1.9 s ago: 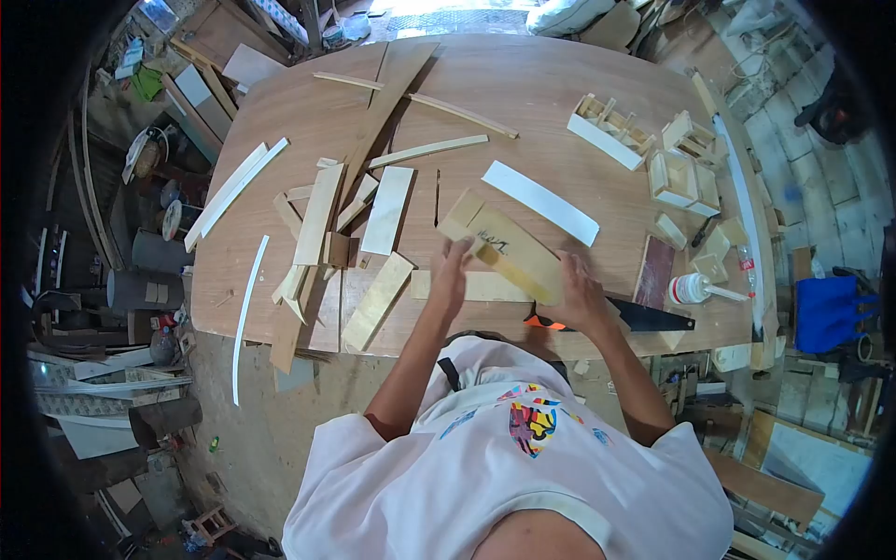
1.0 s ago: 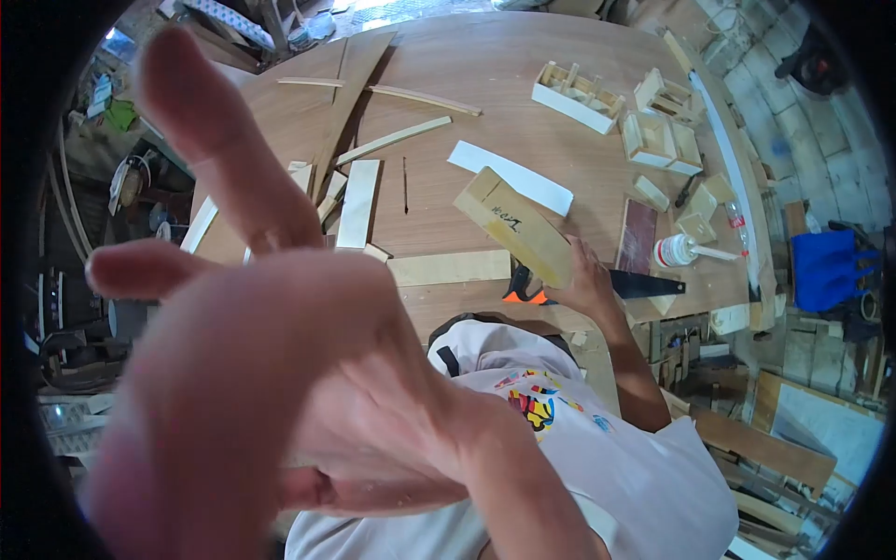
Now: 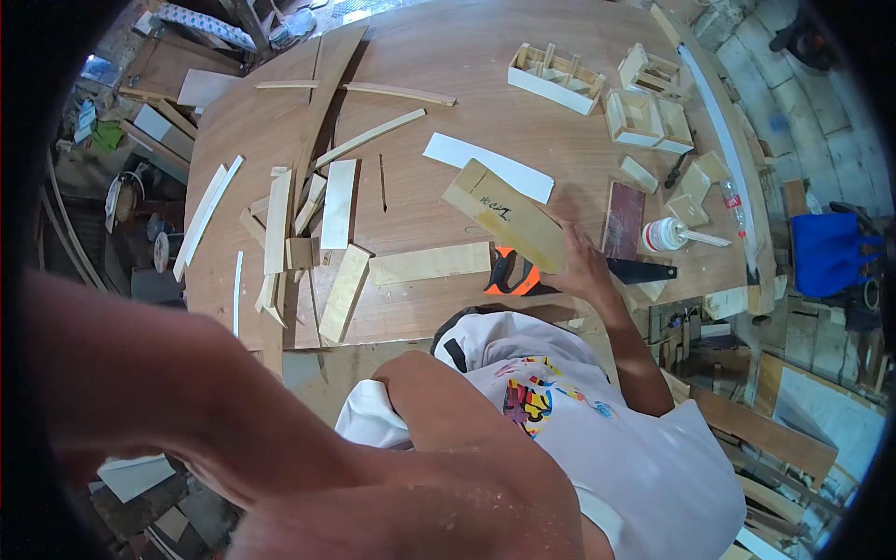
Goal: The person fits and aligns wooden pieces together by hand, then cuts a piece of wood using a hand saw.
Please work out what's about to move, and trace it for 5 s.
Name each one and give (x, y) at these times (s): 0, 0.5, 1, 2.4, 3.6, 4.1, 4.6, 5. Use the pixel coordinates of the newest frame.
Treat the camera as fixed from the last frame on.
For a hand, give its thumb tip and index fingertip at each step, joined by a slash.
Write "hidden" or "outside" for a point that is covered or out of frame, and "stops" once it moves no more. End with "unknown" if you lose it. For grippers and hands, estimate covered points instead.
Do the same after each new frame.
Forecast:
stack of plywood strips with black writing: (510, 218) (495, 218) (500, 219) (542, 233) (567, 241) (584, 249) stops
left hand: outside/(100, 434) (206, 557)/(97, 406) (251, 557)/(95, 413) (427, 202)/(428, 189) (452, 205)/(427, 174) (486, 227)/(438, 180) (503, 238)/(474, 190) (502, 236)/(476, 190)
right hand: (546, 273)/(561, 221) (538, 270)/(549, 219) (544, 270)/(554, 217) (649, 264)/(662, 238) (680, 278)/(680, 261) (693, 280)/(702, 261) stops

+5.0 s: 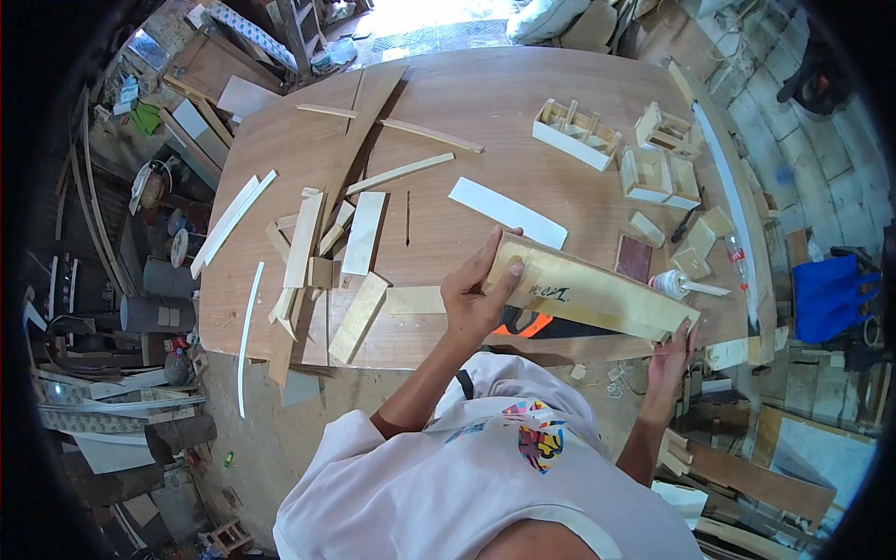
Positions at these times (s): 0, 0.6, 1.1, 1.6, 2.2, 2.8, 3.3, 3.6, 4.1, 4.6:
stack of plywood strips with black writing: (594, 291) (587, 293) (589, 296) (589, 298) (589, 294) (590, 291) (587, 290) (556, 331) (500, 344) (494, 344)
left hand: (518, 268)/(499, 226) (510, 267)/(490, 230) (510, 271)/(489, 236) (507, 268)/(489, 238) (511, 268)/(477, 231) (509, 262)/(490, 233) (498, 248)/(493, 234) (484, 290)/(487, 298) (443, 286)/(437, 286) (443, 284)/(440, 278)
right hand: (690, 323)/(697, 308) (687, 325)/(693, 310) (691, 327)/(697, 313) (685, 333)/(681, 320) (678, 333)/(675, 323) (679, 333)/(674, 322) (663, 336)/(663, 326) (612, 363)/(615, 357) (541, 382)/(547, 378) (531, 385)/(538, 382)

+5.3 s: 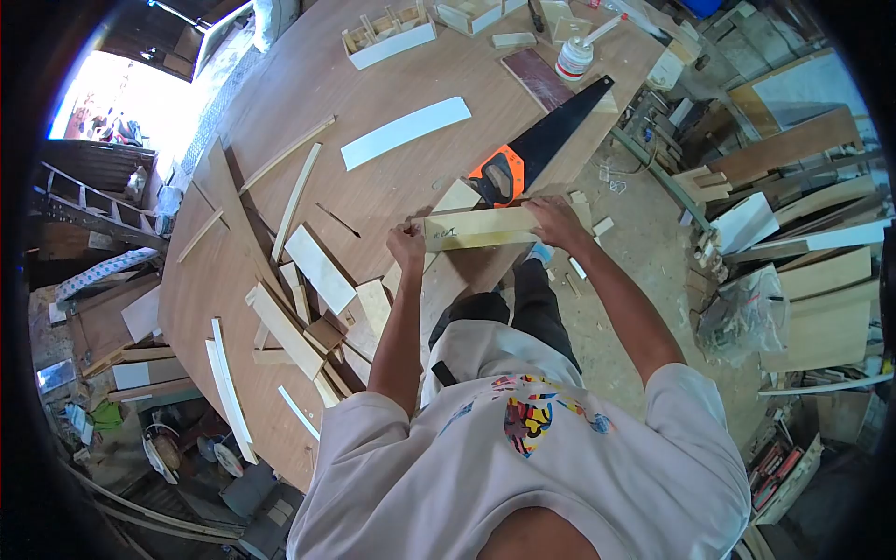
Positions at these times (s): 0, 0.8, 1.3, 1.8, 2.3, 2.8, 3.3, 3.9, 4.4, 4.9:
stack of plywood strips with black writing: (497, 227) (494, 225) (495, 226) (492, 232) (494, 224) (499, 215) (503, 237) (506, 246) stops
left hand: (415, 226)/(411, 225) (413, 228)/(410, 225) (416, 225)/(409, 223) (416, 227)/(410, 225) (417, 216)/(419, 214) (419, 213)/(415, 200) (426, 210)/(422, 201) (429, 211)/(425, 207) (403, 218)/(407, 215) (384, 219)/(396, 219)
right hand: (537, 230)/(527, 207) (534, 226)/(528, 207) (522, 217)/(527, 208) (527, 223)/(529, 218) (559, 229)/(558, 217) (581, 224)/(581, 204) (572, 251)/(571, 237) (570, 264)/(569, 252) (564, 274)/(568, 257) (585, 277)/(591, 252)

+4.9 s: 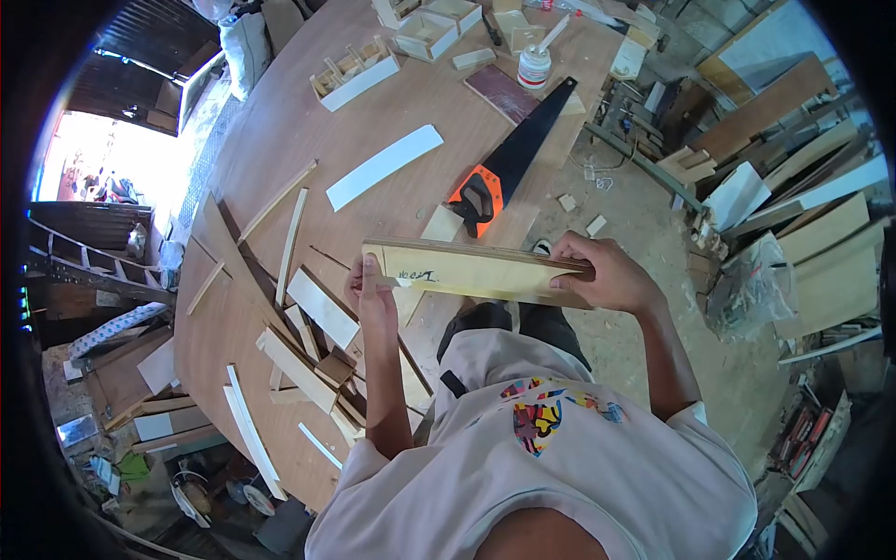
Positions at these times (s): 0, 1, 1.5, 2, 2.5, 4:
stack of plywood strips with black writing: (479, 273) (485, 279) (486, 262) (479, 271) (504, 286) (494, 283)
left hand: (367, 257)/(378, 256) (379, 260)/(389, 260) (399, 253)/(407, 254) (401, 257)/(409, 257) (395, 257)/(405, 263) (391, 258)/(401, 260)
right hand: (559, 285)/(562, 260) (557, 289)/(553, 267) (554, 271)/(552, 252) (541, 282)/(542, 264) (529, 264)/(530, 271) (523, 282)/(522, 272)

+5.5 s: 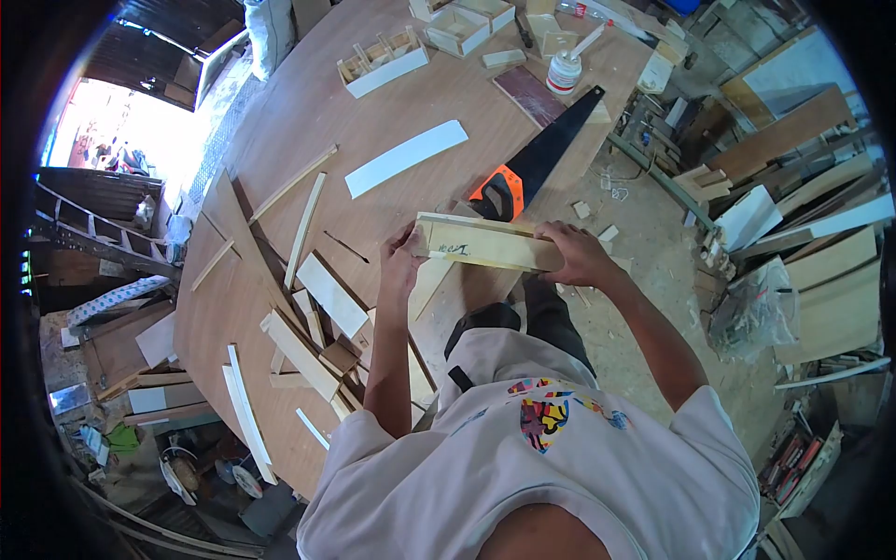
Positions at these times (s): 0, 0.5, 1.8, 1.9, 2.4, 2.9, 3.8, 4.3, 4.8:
stack of plywood strips with black writing: (493, 245) (493, 241) (512, 254) (511, 256) (484, 235) (480, 230) (473, 231) (468, 231) (499, 258)
left hand: (416, 229)/(422, 221) (420, 233)/(428, 222) (444, 225)/(427, 201) (440, 223)/(423, 202) (414, 217)/(402, 204) (413, 215)/(399, 203) (402, 210)/(394, 198) (399, 210)/(390, 199) (429, 227)/(418, 210)
right hand: (546, 277)/(542, 235) (553, 274)/(542, 237) (542, 305)/(529, 273) (541, 305)/(527, 265) (522, 284)/(520, 229) (513, 280)/(524, 238) (502, 281)/(513, 240) (497, 282)/(505, 239) (519, 288)/(514, 259)

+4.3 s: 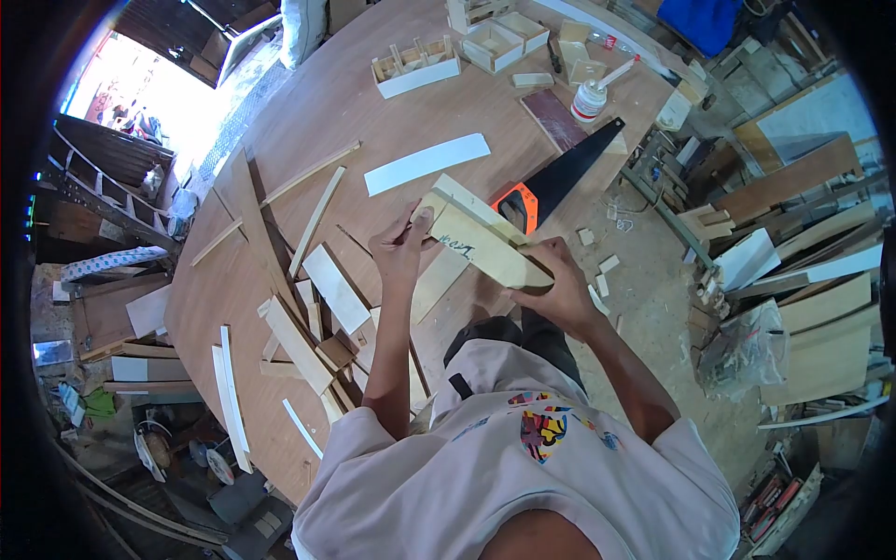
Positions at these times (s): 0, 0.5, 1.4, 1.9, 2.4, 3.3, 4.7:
stack of plywood strips with black writing: (490, 241) (516, 270) (539, 268) (538, 271) (541, 272) (539, 289) (529, 272)
left hand: (426, 212)/(417, 200) (453, 231)/(444, 214) (475, 253)/(468, 213) (459, 239)/(469, 217) (462, 245)/(469, 220) (472, 259)/(475, 249) (453, 243)/(448, 210)
right hand: (511, 292)/(524, 252) (531, 301)/(529, 273) (559, 307)/(546, 265) (561, 309)/(544, 264) (562, 307)/(550, 269) (567, 324)/(561, 293) (568, 325)/(551, 294)

